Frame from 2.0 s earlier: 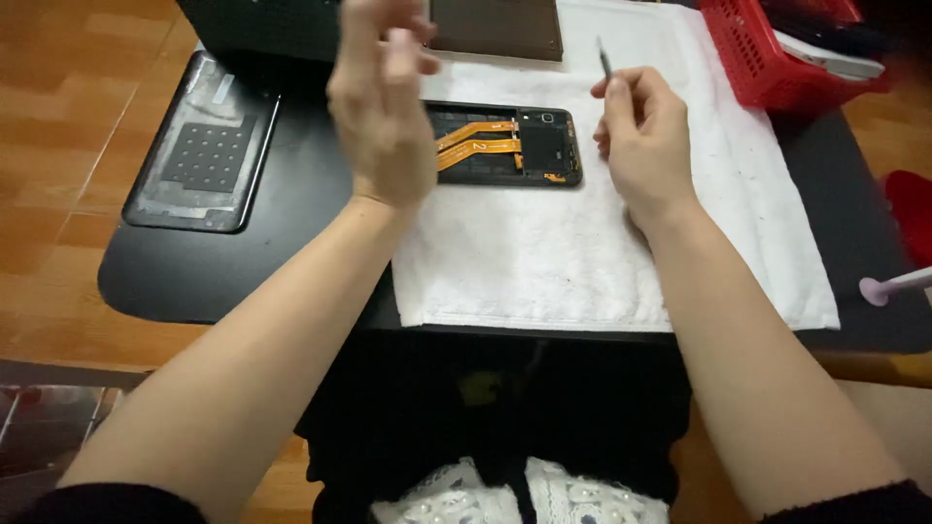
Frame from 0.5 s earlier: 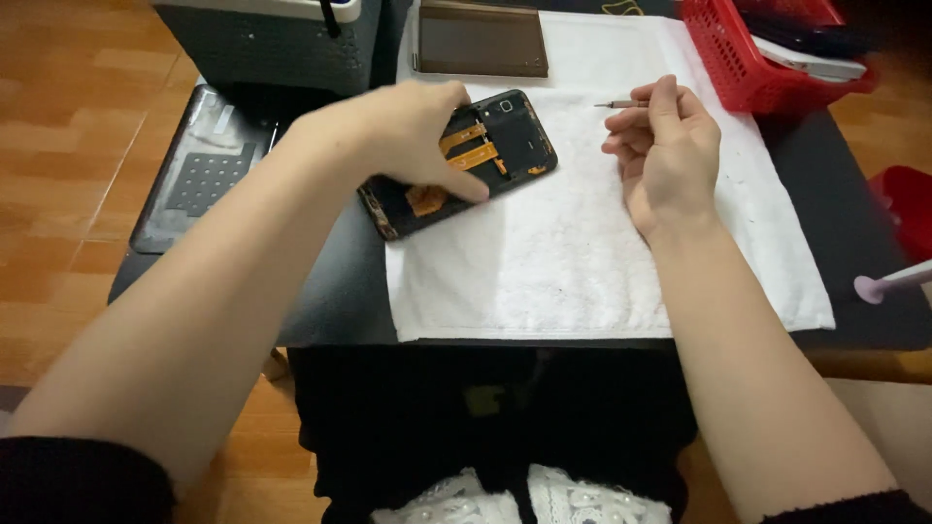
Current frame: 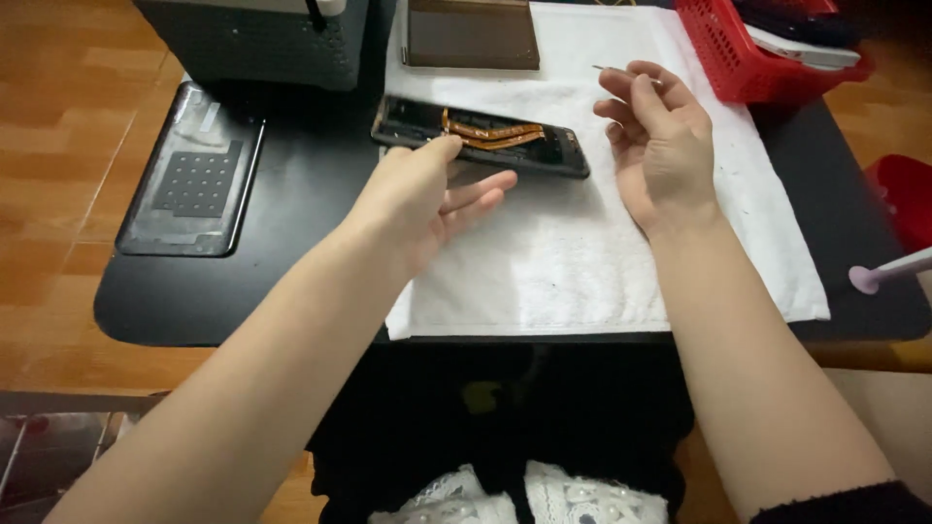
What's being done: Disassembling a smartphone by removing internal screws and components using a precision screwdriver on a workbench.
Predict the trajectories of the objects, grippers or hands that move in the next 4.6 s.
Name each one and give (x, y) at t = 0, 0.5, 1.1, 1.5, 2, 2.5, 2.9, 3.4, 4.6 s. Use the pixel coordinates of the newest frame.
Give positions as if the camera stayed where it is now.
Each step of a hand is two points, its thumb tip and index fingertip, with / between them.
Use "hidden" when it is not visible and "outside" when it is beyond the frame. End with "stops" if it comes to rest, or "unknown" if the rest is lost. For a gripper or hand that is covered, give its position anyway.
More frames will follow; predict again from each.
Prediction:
opened black smartphone with orange flex cables: (481, 138) (486, 161) (491, 162) (486, 162) stops
thin metal precision screwdriver: (626, 74) (614, 103) (629, 122) (606, 115) (584, 106) (584, 106) (576, 108) (577, 109) (584, 110)
left hand: (458, 147)/(456, 147) (503, 136)/(534, 142) (546, 209)/(526, 129) (542, 205)/(517, 134) (540, 204)/(513, 152) stops
right hand: (639, 79)/(634, 70) (636, 68)/(623, 98) (651, 63)/(640, 119) (633, 64)/(615, 113) (585, 64)/(590, 101) (585, 63)/(601, 106) (564, 76)/(599, 119) (569, 81)/(595, 118) (590, 93)/(572, 92)

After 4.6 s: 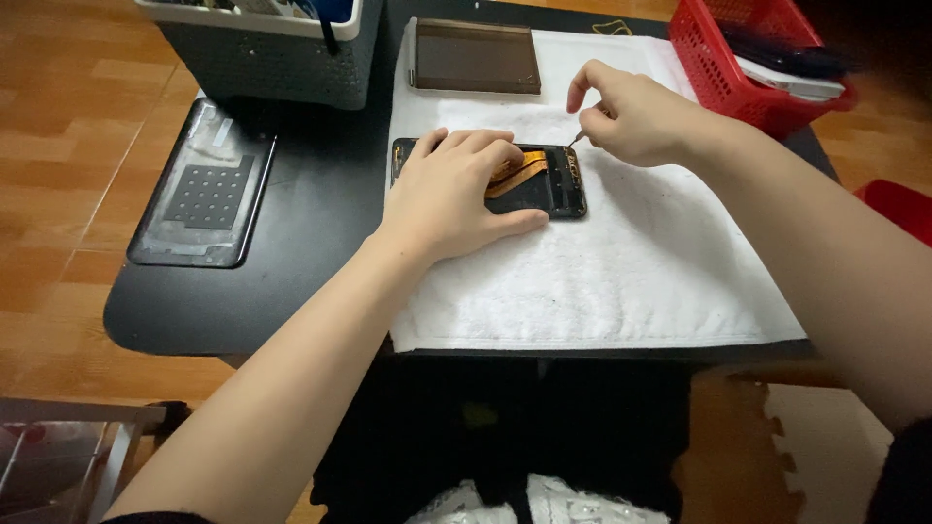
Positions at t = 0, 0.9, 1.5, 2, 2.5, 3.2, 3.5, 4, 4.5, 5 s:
right hand: (593, 114)/(575, 113) (591, 115)/(575, 113) (587, 115)/(572, 110) (575, 124)/(558, 109) (578, 116)/(561, 96) (575, 120)/(556, 112) (585, 135)/(571, 149) (573, 154)/(576, 155) (573, 155)/(584, 159) (580, 131)/(575, 141)

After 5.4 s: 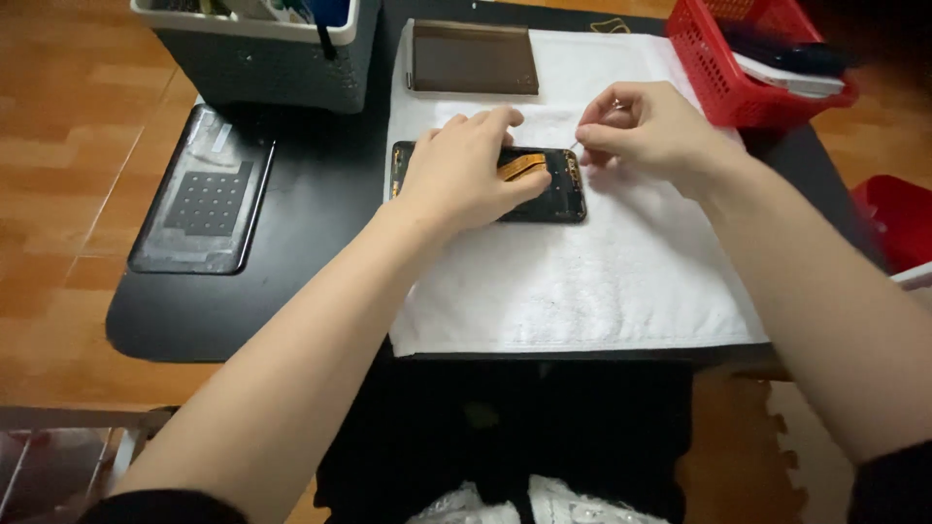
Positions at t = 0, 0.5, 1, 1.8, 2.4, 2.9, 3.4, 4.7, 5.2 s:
thin metal precision screwdriver: (596, 125) (589, 126) (587, 127) (581, 130) (579, 136) (575, 139) (573, 136) (610, 141) (609, 143)
left hand: (544, 173)/(519, 126) (568, 164)/(553, 149) (569, 163)/(555, 152) (566, 163)/(554, 153) (564, 162)/(560, 158) (563, 162)/(563, 157) (565, 163)/(558, 161) (538, 139)/(558, 148) (544, 152)/(558, 143)
right hand: (576, 134)/(583, 136) (577, 114)/(576, 137) (577, 116)/(575, 138) (580, 130)/(570, 142) (577, 117)/(559, 118) (566, 117)/(552, 95) (567, 124)/(547, 97) (610, 136)/(605, 100) (607, 140)/(610, 92)

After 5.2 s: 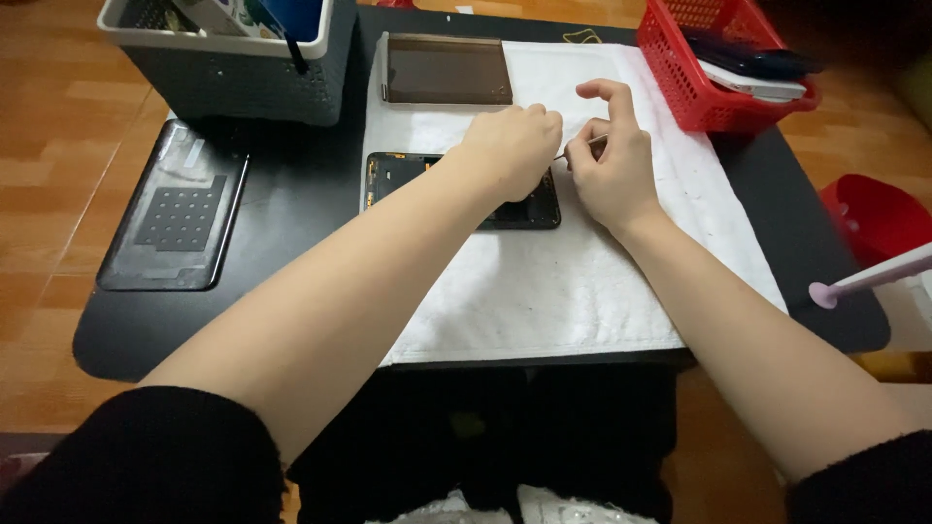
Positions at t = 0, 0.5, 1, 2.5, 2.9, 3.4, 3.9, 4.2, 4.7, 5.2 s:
thin metal precision screwdriver: (582, 147) (582, 147) (582, 146) (561, 139) (559, 144) (552, 144) (544, 139) stops
left hand: (522, 157)/(535, 148) (515, 147)/(529, 123) (478, 75)/(484, 67) (505, 151)/(506, 153) stops
right hand: (580, 144)/(580, 98) (579, 142)/(576, 100) (579, 138)/(573, 104) (544, 128)/(550, 149) (539, 141)/(547, 159) (532, 145)/(542, 169) (528, 142)/(562, 180) (532, 149)/(571, 179) (539, 161)/(555, 190) (535, 134)/(577, 165)

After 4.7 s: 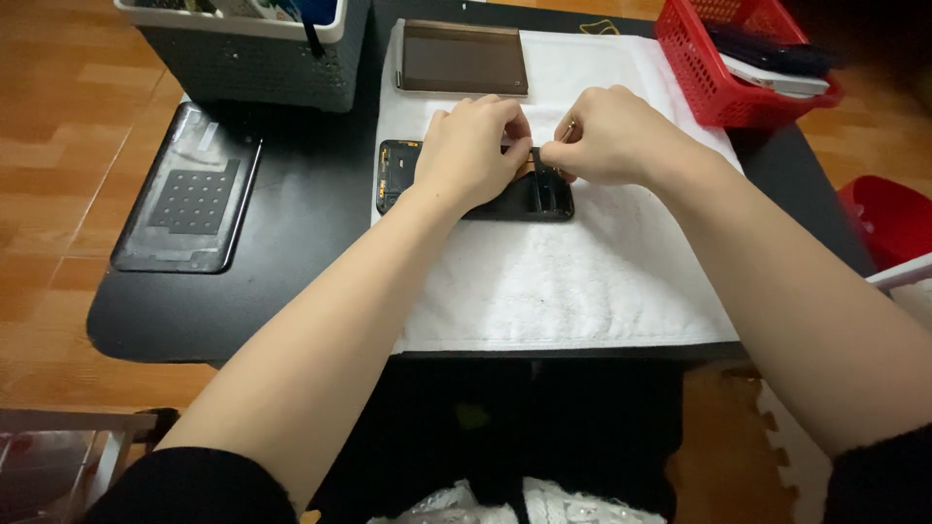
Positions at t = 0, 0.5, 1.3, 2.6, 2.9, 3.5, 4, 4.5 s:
thin metal precision screwdriver: (566, 135) (561, 138) (549, 136) (548, 140) (547, 141) (549, 146) (557, 144) (551, 136)
right hand: (557, 154)/(572, 184) (553, 126)/(596, 159) (548, 124)/(576, 165) (538, 141)/(584, 156) (538, 145)/(584, 157) (537, 150)/(576, 164) (545, 155)/(561, 153) (538, 123)/(567, 147)

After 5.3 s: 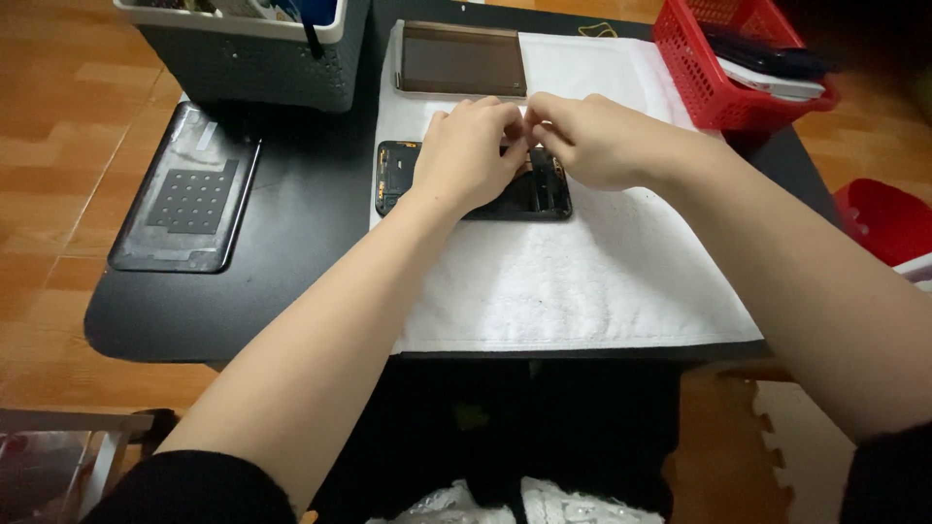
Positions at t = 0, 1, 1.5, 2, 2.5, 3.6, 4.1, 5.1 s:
left hand: (517, 139)/(511, 151) (527, 156)/(522, 151) (536, 156)/(529, 145) (524, 158)/(526, 146) (540, 160)/(530, 151) (539, 160)/(527, 153) (546, 161)/(526, 153) (524, 155)/(531, 152)
right hand: (545, 131)/(539, 150) (560, 146)/(534, 132) (553, 139)/(536, 120) (562, 151)/(530, 125) (565, 146)/(534, 123) (562, 145)/(529, 113) (549, 127)/(523, 111) (555, 144)/(522, 109)

